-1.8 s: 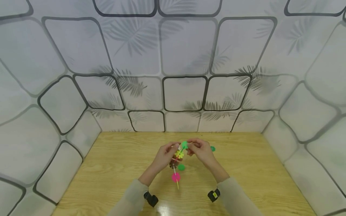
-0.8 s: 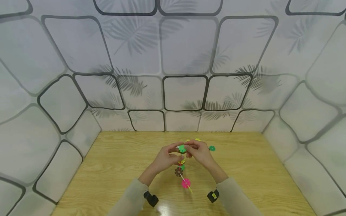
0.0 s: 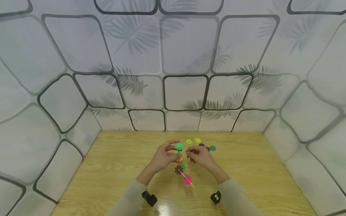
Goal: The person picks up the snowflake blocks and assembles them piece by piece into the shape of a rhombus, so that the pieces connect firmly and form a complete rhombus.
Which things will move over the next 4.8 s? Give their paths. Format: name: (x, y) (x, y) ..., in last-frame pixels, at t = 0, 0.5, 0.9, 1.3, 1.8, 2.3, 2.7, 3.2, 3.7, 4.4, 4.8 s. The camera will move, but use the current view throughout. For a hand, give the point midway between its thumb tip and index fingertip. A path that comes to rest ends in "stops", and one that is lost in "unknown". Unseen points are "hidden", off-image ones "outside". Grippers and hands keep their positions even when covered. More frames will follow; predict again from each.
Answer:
green snowflake block: (182, 166) (182, 166) (182, 166) (182, 166) (181, 166) (182, 165) (183, 163) (184, 157) (184, 153) (183, 151) (182, 151)
left hand: (180, 147) (178, 148) (177, 146) (176, 143) (175, 144) (174, 144) (173, 143) (174, 143) (175, 143) stops
right hand: (186, 152) (184, 163) (183, 165) (183, 165) (181, 165) (183, 165) (184, 161) (185, 157) (185, 153) stops

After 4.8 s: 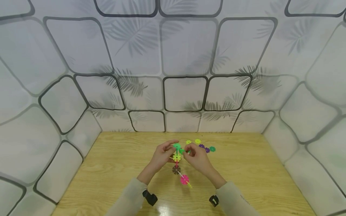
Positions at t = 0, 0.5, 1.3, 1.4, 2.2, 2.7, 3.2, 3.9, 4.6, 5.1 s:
right hand: (183, 153) (184, 152) (182, 152) (182, 152) (182, 153) (182, 153) (182, 153) (183, 153) (185, 151) (195, 146)

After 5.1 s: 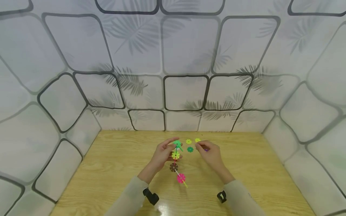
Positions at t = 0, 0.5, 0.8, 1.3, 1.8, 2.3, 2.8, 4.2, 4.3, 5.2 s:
teal snowflake block: hidden hidden hidden (213, 149) (213, 149) (213, 149) (213, 150) (197, 150) (195, 151) (186, 155)
right hand: (195, 145) (204, 145) (210, 146) (212, 149) (212, 148) (211, 148) (211, 149) (197, 149) (195, 150) (187, 154)

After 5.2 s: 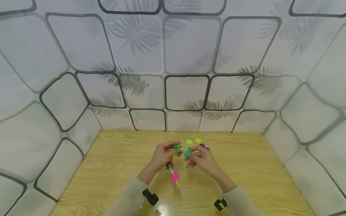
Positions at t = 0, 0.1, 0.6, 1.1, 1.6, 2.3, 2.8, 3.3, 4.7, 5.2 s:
multicolored snowflake block chain: (172, 161) (172, 161) (173, 161) (173, 161) (176, 163) (183, 162) (184, 164) (181, 163) stops
teal snowflake block: (187, 155) (186, 155) (184, 154) (184, 153) (185, 153) (185, 152) (184, 153) (182, 153) (180, 151) (180, 150)
left hand: (180, 146) (180, 146) (181, 146) (181, 146) (183, 147) (182, 147) (184, 152) (181, 151) (179, 150) (179, 150)
right hand: (188, 153) (187, 154) (186, 153) (185, 153) (185, 153) (186, 149) (185, 151) (191, 147) (208, 150) (207, 149)

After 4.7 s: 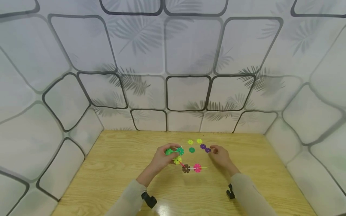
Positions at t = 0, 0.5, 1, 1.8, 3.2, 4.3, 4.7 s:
purple snowflake block: (208, 150) (208, 150) (209, 152) (201, 148) (188, 150) stops
right hand: (210, 150) (208, 150) (209, 152) (203, 149) (189, 151) stops

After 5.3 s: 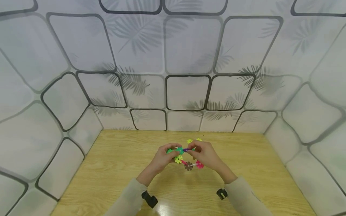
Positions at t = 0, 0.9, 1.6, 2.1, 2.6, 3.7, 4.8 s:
right hand: (187, 151) (187, 152) (198, 146) (205, 147) stops

